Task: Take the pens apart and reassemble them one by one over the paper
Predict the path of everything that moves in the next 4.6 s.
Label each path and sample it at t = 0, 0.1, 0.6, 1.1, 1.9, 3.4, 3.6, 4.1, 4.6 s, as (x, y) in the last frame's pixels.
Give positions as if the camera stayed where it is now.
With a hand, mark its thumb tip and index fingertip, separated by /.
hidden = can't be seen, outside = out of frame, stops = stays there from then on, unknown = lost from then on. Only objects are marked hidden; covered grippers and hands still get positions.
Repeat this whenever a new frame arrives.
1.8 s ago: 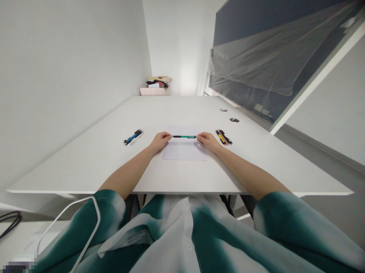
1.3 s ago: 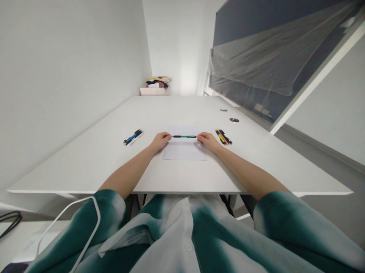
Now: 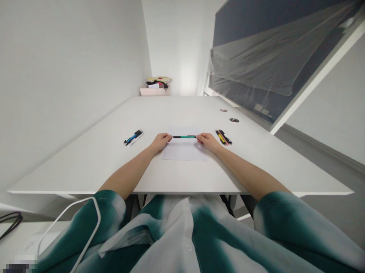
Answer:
green and black pen barrel: (184, 136) (184, 137) (184, 137) (184, 137) (186, 138) (191, 142) stops
left hand: (173, 135)/(171, 140) (173, 135)/(171, 140) (173, 135)/(171, 141) (173, 135)/(171, 141) (175, 139)/(172, 139) (179, 140)/(179, 141) (179, 139)/(178, 145) (178, 141)/(179, 142) (178, 143)/(179, 143)
right hand: (195, 136)/(198, 141) (195, 136)/(198, 141) (195, 136)/(197, 141) (195, 135)/(198, 141) (195, 138)/(197, 138) (191, 141)/(192, 146) (190, 144)/(188, 144) stops

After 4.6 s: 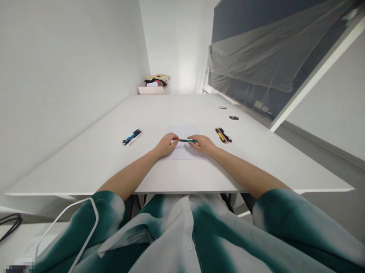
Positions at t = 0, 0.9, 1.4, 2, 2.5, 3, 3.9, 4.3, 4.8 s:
green and black pen barrel: (190, 141) (190, 141) (189, 141) (190, 140) (197, 138) (191, 138) (189, 141) stops
thin ink refill: hidden hidden hidden hidden (176, 135) (182, 140) (184, 142) (185, 142) (190, 143)
small pen tip cone: hidden hidden hidden (178, 140) (169, 135) (174, 139) stops
left hand: (177, 141)/(178, 142) (178, 142)/(180, 141) (178, 142)/(180, 140) (177, 141)/(179, 141) (168, 136)/(170, 136) (173, 141)/(175, 140) stops
right hand: (189, 143)/(186, 141) (189, 142)/(187, 142) (190, 142)/(187, 142) (190, 142)/(188, 142) (199, 139)/(195, 139) (194, 141)/(190, 140) (190, 142)/(189, 142) (189, 143)/(187, 144) (192, 143)/(191, 144)

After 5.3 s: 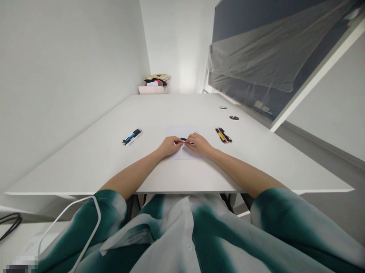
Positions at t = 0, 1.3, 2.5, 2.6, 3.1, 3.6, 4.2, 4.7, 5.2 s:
left hand: (182, 144)/(184, 143) (163, 138)/(164, 136) (163, 138)/(165, 136) (163, 138)/(165, 136) (163, 138)/(165, 136) (163, 138)/(165, 136) (180, 144)/(181, 144) (182, 147)/(183, 148) (177, 144)/(178, 145)
right hand: (185, 144)/(184, 145) (203, 137)/(199, 136) (205, 137)/(200, 136) (205, 137)/(200, 136) (203, 137)/(199, 136) (203, 137)/(199, 137) (192, 140)/(190, 140) (188, 144)/(187, 144) (192, 143)/(190, 144)

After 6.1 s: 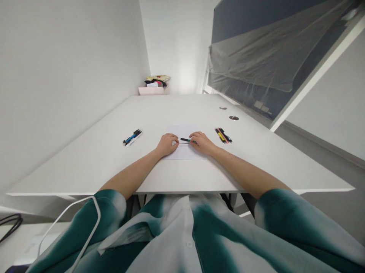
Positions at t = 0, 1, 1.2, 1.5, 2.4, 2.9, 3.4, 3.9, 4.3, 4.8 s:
thin ink refill: (187, 143) (189, 142) (189, 142) (190, 142) (188, 143) (189, 145) (189, 145) (178, 139) (179, 139) (175, 138)
left hand: (177, 144)/(179, 145) (177, 145)/(178, 142) (175, 145)/(176, 145) (176, 143)/(178, 143) (180, 144)/(181, 144) (182, 145)/(184, 145) (180, 144)/(182, 145) (171, 139)/(173, 141) (170, 140)/(172, 141) (168, 139)/(170, 140)

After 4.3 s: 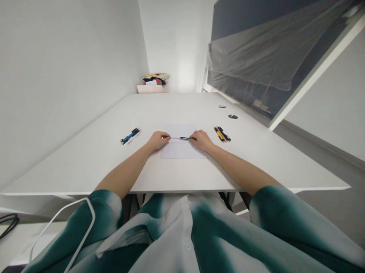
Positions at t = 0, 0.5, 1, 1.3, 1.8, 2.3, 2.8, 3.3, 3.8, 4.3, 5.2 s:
small pen tip cone: (170, 138) (167, 137) (172, 139) (176, 140) stops
left hand: (169, 139)/(171, 140) (167, 138)/(168, 139) (172, 140)/(174, 140) (175, 140)/(177, 141) (177, 142)/(178, 139) (178, 141)/(177, 141) stops

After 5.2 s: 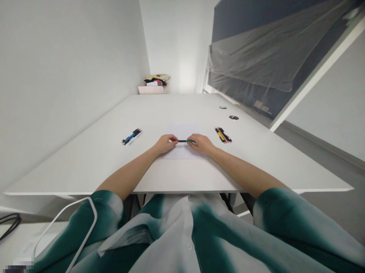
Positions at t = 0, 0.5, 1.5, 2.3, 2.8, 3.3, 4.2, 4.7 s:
green and black pen barrel: (188, 141) (187, 142) (190, 133) (196, 136) (200, 137) (199, 137) (202, 136) (194, 138)
small pen tip cone: (177, 141) (177, 142) (179, 140) (181, 140) (190, 143) (190, 145) (189, 143) (181, 142)
right hand: (188, 143)/(186, 142) (188, 143)/(186, 143) (201, 123)/(192, 131) (186, 136)/(184, 139) (190, 141)/(193, 143) (191, 143)/(194, 144) (186, 137)/(191, 141) (189, 133)/(187, 139)

